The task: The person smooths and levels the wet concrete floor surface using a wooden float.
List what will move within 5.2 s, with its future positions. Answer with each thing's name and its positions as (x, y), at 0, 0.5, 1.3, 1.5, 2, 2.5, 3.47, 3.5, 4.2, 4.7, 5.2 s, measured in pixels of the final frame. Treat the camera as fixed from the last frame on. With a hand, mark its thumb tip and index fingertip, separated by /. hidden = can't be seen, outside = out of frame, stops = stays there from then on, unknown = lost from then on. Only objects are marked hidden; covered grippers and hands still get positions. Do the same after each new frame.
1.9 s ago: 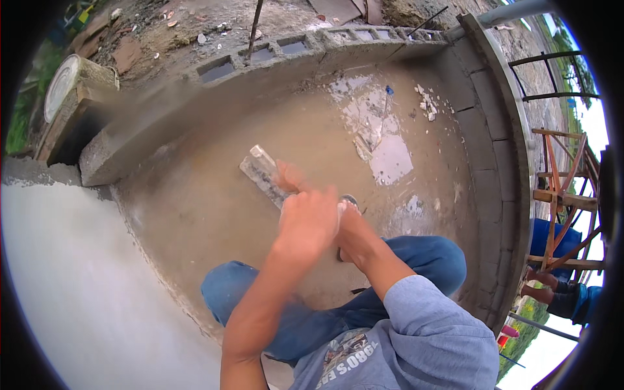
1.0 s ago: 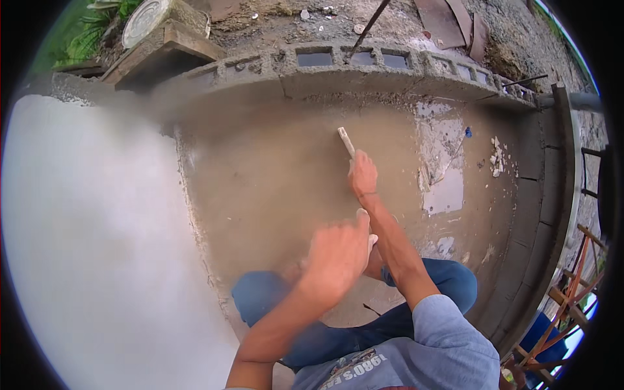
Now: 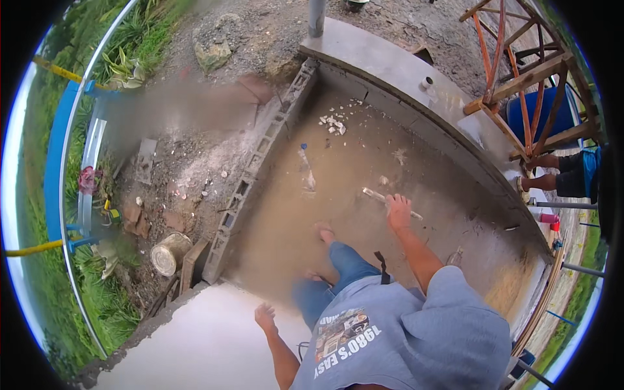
cement-stained rectangular float: (390, 203) (364, 183) (303, 243) (288, 220) (331, 207) (434, 257) (369, 325) (359, 326) (256, 283) (338, 325) (336, 315)
left hand: (260, 306)/(264, 304) (251, 288)/(257, 288) (282, 300)/(279, 303) (275, 300)/(274, 304) (281, 301)/(276, 297) (238, 289)/(240, 288) (326, 138)/(327, 141) (334, 131)/(335, 135) (458, 181)/(450, 181) (458, 200)/(450, 195) (385, 285)/(383, 283)
right hand: (390, 206)/(387, 199) (374, 190)/(368, 180) (307, 244)/(309, 243) (292, 220)/(295, 222) (334, 202)/(341, 203) (434, 260)/(445, 259) (376, 322)/(374, 329) (364, 325)/(362, 332) (259, 272)/(251, 277) (337, 325)/(331, 329) (336, 316)/(331, 319)

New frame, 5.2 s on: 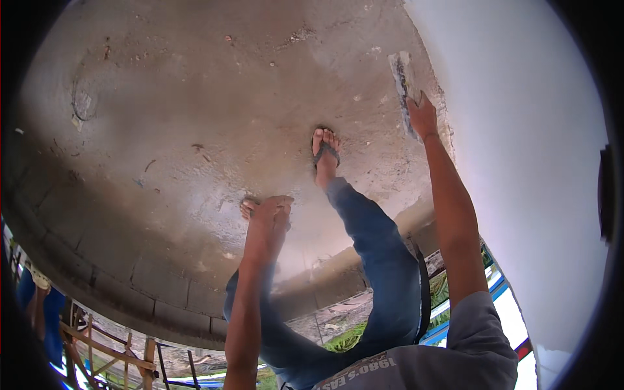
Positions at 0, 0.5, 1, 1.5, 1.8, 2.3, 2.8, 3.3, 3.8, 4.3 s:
cement-stained rectangular float: (405, 94) (259, 67) (291, 73) (174, 173) (292, 29) (140, 195) outside (156, 210) (158, 139) (176, 152)
left hand: (288, 209)/(289, 204) (226, 197)/(215, 172) (131, 173)/(124, 158) (109, 201)/(103, 184) (122, 262)/(113, 247) (120, 192)/(116, 188) (115, 271)/(111, 262) (108, 255)/(104, 248) (120, 296)/(119, 288) (117, 290)/(116, 284)
right hand: (408, 98)/(416, 89) (269, 87)/(270, 77) (285, 86)/(292, 79) (186, 179)/(182, 172) (282, 34)/(296, 24) (140, 184)/(137, 169) outside (151, 205)/(148, 199) (163, 141)/(160, 135) (186, 160)/(184, 152)

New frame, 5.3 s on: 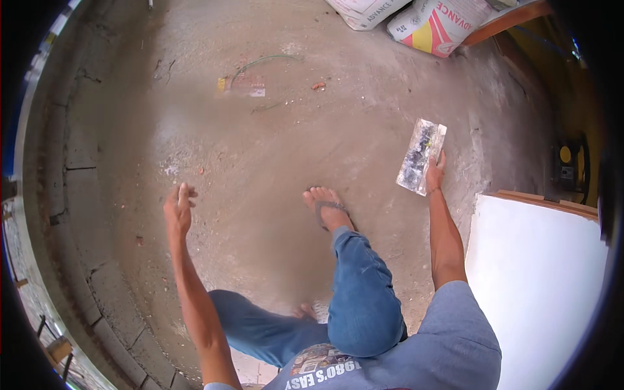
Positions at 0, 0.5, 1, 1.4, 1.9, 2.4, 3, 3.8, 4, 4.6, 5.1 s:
cement-stained rectangular float: (421, 157) (409, 128) (252, 119) (369, 104) (263, 150) (354, 78) (169, 172) (137, 150) (203, 112) hidden hidden
left hand: (183, 184)/(190, 190) (143, 273)/(150, 277) (121, 269)/(131, 276) (120, 358)/(129, 360) (124, 302)/(137, 304) (152, 341)/(162, 340) (128, 337)/(139, 331) (112, 274)/(117, 266) (114, 259)/(115, 252) (101, 250)/(101, 245) (97, 273)/(98, 266)
right hand: (431, 154)/(442, 147) (414, 124)/(427, 121) (255, 121)/(263, 97) (375, 100)/(391, 91) (270, 152)/(271, 124) (356, 70)/(373, 65) (175, 172)/(165, 147) (129, 144)/(123, 139) (198, 111)/(200, 95) (176, 279)/(172, 275) (165, 254)/(161, 248)

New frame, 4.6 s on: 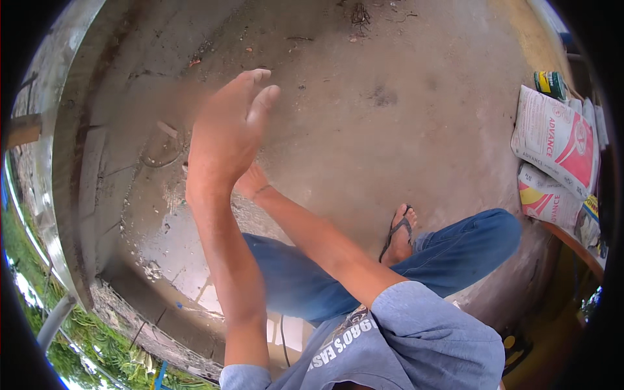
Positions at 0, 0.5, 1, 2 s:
cement-stained rectangular float: hidden hidden (356, 37) (329, 25)
left hand: (272, 88)/(259, 78) (231, 104)/(224, 92) (190, 61)/(203, 77) (31, 129)/(31, 124)
right hand: (237, 162)/(237, 154) (251, 131)/(251, 123) (371, 49)/(365, 35) (330, 12)/(338, 7)

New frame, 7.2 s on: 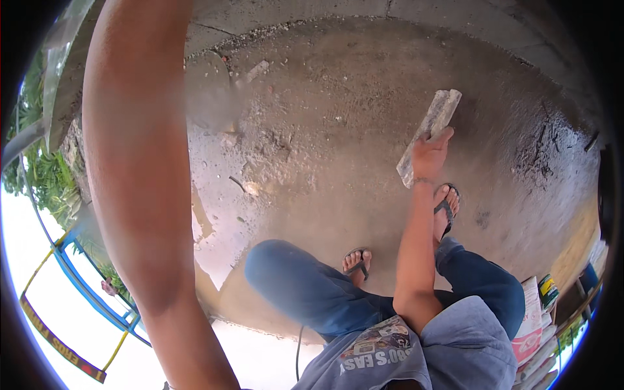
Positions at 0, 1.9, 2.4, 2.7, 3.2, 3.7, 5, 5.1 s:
cement-stained rectangular float: (428, 136) hidden (398, 100) (366, 100) (237, 103) (386, 207) (317, 227) (277, 228)
right hand: (413, 127)/(428, 125) (270, 151)/(281, 142) (410, 95)/(410, 87) (371, 98)/(380, 96) (228, 98)/(235, 84) (399, 207)/(386, 227) (324, 220)/(317, 239) (279, 224)/(271, 238)

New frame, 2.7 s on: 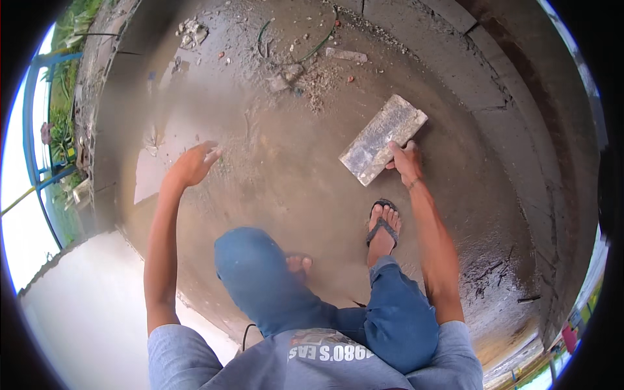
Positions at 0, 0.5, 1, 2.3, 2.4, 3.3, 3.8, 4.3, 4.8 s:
cement-stained rectangular float: (383, 139) (291, 55) (334, 229) (263, 205) (229, 181) (302, 148) (315, 150) (288, 154) (281, 131)
left hand: (218, 152)/(214, 147) (161, 287)/(171, 272) (207, 303)/(210, 293) (220, 360)/(230, 345) (221, 362)/(231, 348) (224, 362)/(237, 349) (213, 353)/(227, 339) (208, 348)/(221, 332) (206, 348)/(221, 331)
right hand: (390, 142)/(395, 145) (290, 46)/(303, 41) (346, 237)/(323, 245) (273, 202)/(255, 214) (234, 179)/(217, 186) (311, 141)/(286, 150) (327, 150)/(304, 154) (295, 153)/(275, 154) (293, 138)/(277, 137)

